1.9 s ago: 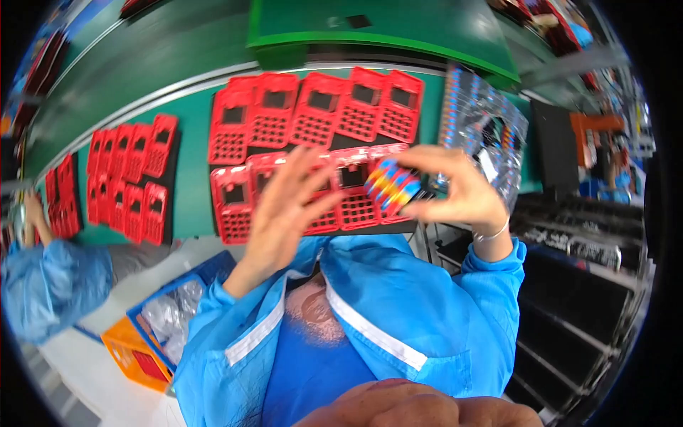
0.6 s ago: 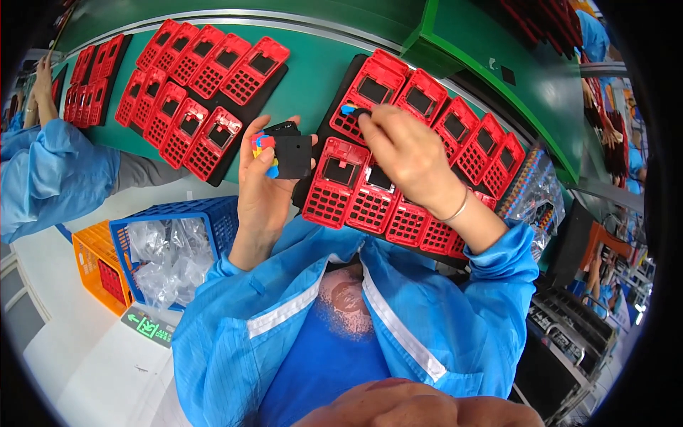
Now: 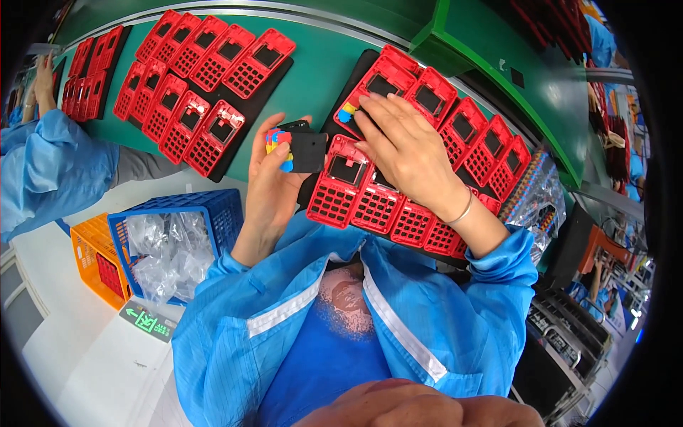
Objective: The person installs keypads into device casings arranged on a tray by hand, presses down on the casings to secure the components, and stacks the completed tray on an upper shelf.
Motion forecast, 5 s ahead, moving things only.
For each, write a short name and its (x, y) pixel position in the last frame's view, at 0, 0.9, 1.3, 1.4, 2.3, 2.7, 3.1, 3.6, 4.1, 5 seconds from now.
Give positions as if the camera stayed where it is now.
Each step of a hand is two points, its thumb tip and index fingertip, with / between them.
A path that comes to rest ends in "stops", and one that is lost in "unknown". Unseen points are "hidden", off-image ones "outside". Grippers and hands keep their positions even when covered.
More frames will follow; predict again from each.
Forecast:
stack of black keypads with colored keys: (296, 148) (304, 145) (307, 145) (308, 146) (319, 151) (349, 166) (366, 173) (366, 176) stops
black keypad with colored keys: hidden hidden hidden hidden hidden (378, 181) (470, 140) (447, 147) (444, 147) hidden
left hand: (282, 141)/(282, 112) (307, 145)/(290, 105) (311, 149)/(292, 109) (311, 148)/(292, 108) (301, 147)/(302, 109) (357, 176)/(341, 125) (359, 173)/(353, 133) (359, 175)/(352, 137) (358, 176)/(353, 136) (353, 176)/(345, 135)
right hand: (363, 148)/(362, 117) (425, 138)/(429, 124) (421, 125)/(427, 115) (420, 125)/(426, 115) (420, 146)/(417, 130) (385, 195)/(389, 158) (464, 161)/(470, 149) (445, 167)/(450, 153) (454, 171)/(455, 157) (408, 139)/(418, 127)

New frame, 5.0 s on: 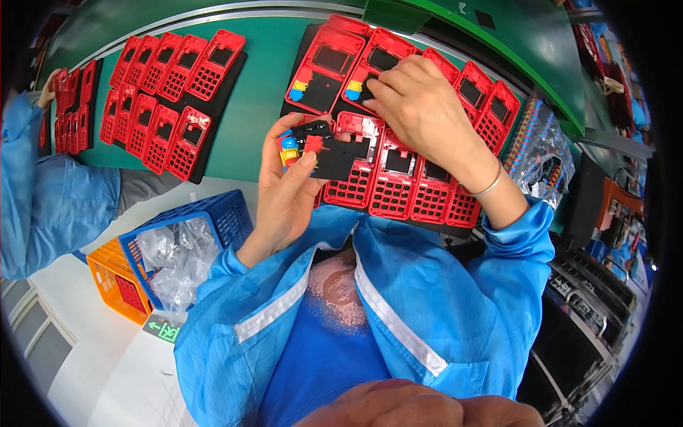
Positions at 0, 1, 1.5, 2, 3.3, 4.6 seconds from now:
stack of black keypads with colored keys: (323, 152) (337, 153) (341, 152) hidden (381, 171) (376, 171)
left hand: (311, 151)/(302, 112) (325, 151)/(317, 111) (348, 159)/(334, 116) unknown
right hand: (372, 104)/(380, 90) (392, 121)/(389, 102) (470, 123)/(472, 109) (475, 115)/(474, 99) (424, 192)/(426, 160) (490, 141)/(493, 132)

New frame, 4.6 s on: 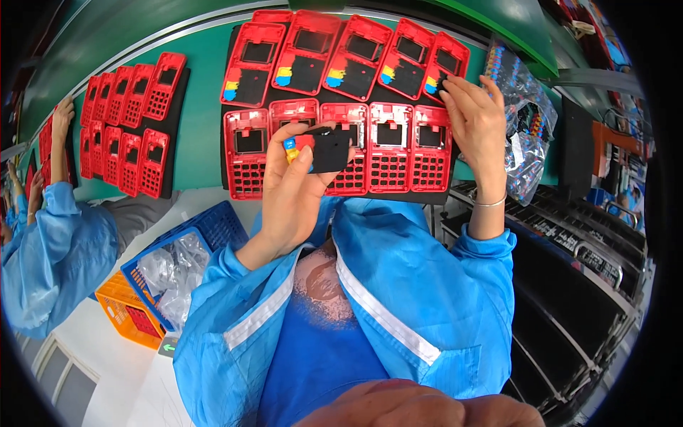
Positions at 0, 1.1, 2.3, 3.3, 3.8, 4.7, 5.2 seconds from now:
stack of black keypads with colored keys: (318, 149) (308, 160) (228, 208) (286, 215) (287, 213) hidden hidden
black keypad with colored keys: hidden hidden hidden (292, 225) (292, 181) (297, 174) (297, 174)
black keypad with colored keys: hidden hidden hidden hidden hidden (285, 220) (339, 183)
left hand: (301, 148)/(303, 124) (294, 160)/(290, 131) (245, 197)/(218, 197) (264, 214)/(280, 196) (276, 212)/(283, 194) (283, 219)/(288, 198) (320, 194)/(317, 158)
right hand: (447, 95)/(448, 86) (408, 121)/(409, 95) (273, 196)/(259, 182) (308, 223)/(300, 216) (309, 205)/(297, 187) (311, 215)/(303, 195) (360, 175)/(358, 159)

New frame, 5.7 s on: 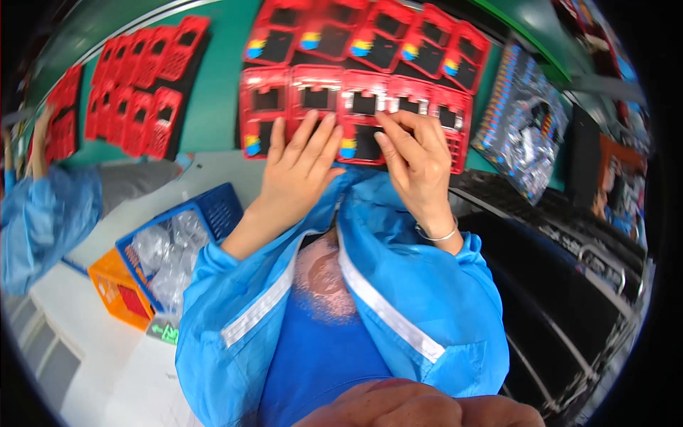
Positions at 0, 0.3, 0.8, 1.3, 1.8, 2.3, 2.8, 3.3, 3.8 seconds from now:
black keypad with colored keys: hidden hidden hidden hidden (542, 113) (424, 157) (436, 140) (401, 147) (412, 146)
black keypad with colored keys: hidden hidden hidden hidden (536, 114) (406, 154) (359, 155) (358, 157) (403, 167)
left hand: (338, 173)/(340, 131) (354, 173)/(368, 138) (354, 170)/(368, 136) (347, 167)/(362, 134) (359, 180)/(378, 153) (400, 171)/(415, 131) (355, 174)/(359, 137) (355, 176)/(356, 135) (390, 182)/(399, 134)
right hand: (384, 137)/(385, 116) (512, 113)/(515, 105) (532, 101)/(533, 97) (532, 103)/(532, 95) (547, 124)/(550, 107) (416, 174)/(422, 136) (437, 153)/(441, 143) (405, 170)/(407, 154) (412, 180)/(418, 153)

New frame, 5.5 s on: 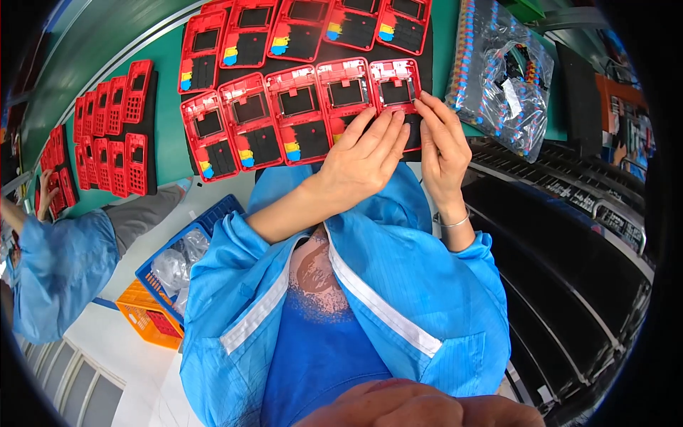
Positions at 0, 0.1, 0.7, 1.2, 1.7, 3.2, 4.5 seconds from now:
left hand: (388, 160)/(403, 127) (390, 157)/(408, 126) (395, 152)/(407, 121) (365, 96)/(377, 61) (370, 63)/(370, 25) (395, 155)/(409, 132) (359, 163)/(363, 129)
right hand: (424, 121)/(419, 101) (424, 122)/(418, 102) (413, 147)/(413, 126) (410, 155)/(412, 132) (415, 154)/(412, 128) (438, 93)/(437, 74) (400, 155)/(402, 136)

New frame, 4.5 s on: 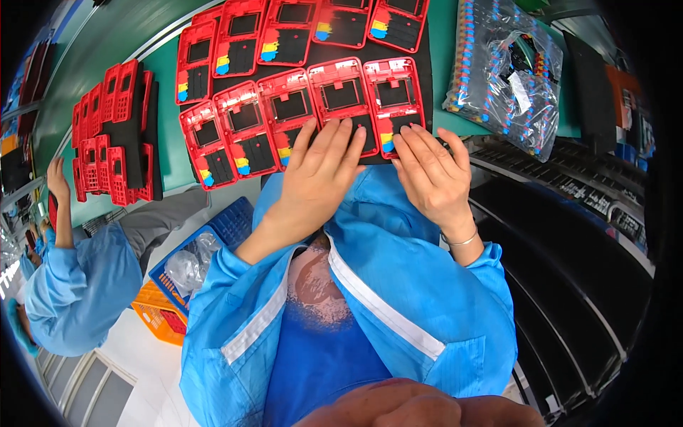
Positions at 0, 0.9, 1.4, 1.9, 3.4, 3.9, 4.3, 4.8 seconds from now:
left hand: (358, 167)/(359, 132) (277, 175)/(261, 143) (268, 178)/(248, 146) (232, 182)/(223, 155) (240, 94)/(225, 71) (250, 90)/(225, 61) (251, 84)/(229, 57) (254, 91)/(225, 56)
right hand: (400, 159)/(400, 139) (314, 171)/(300, 144) (298, 183)/(276, 153) (266, 158)/(245, 121) (294, 90)/(281, 40) (296, 89)/(283, 37) (297, 86)/(285, 39) (326, 77)/(326, 26)

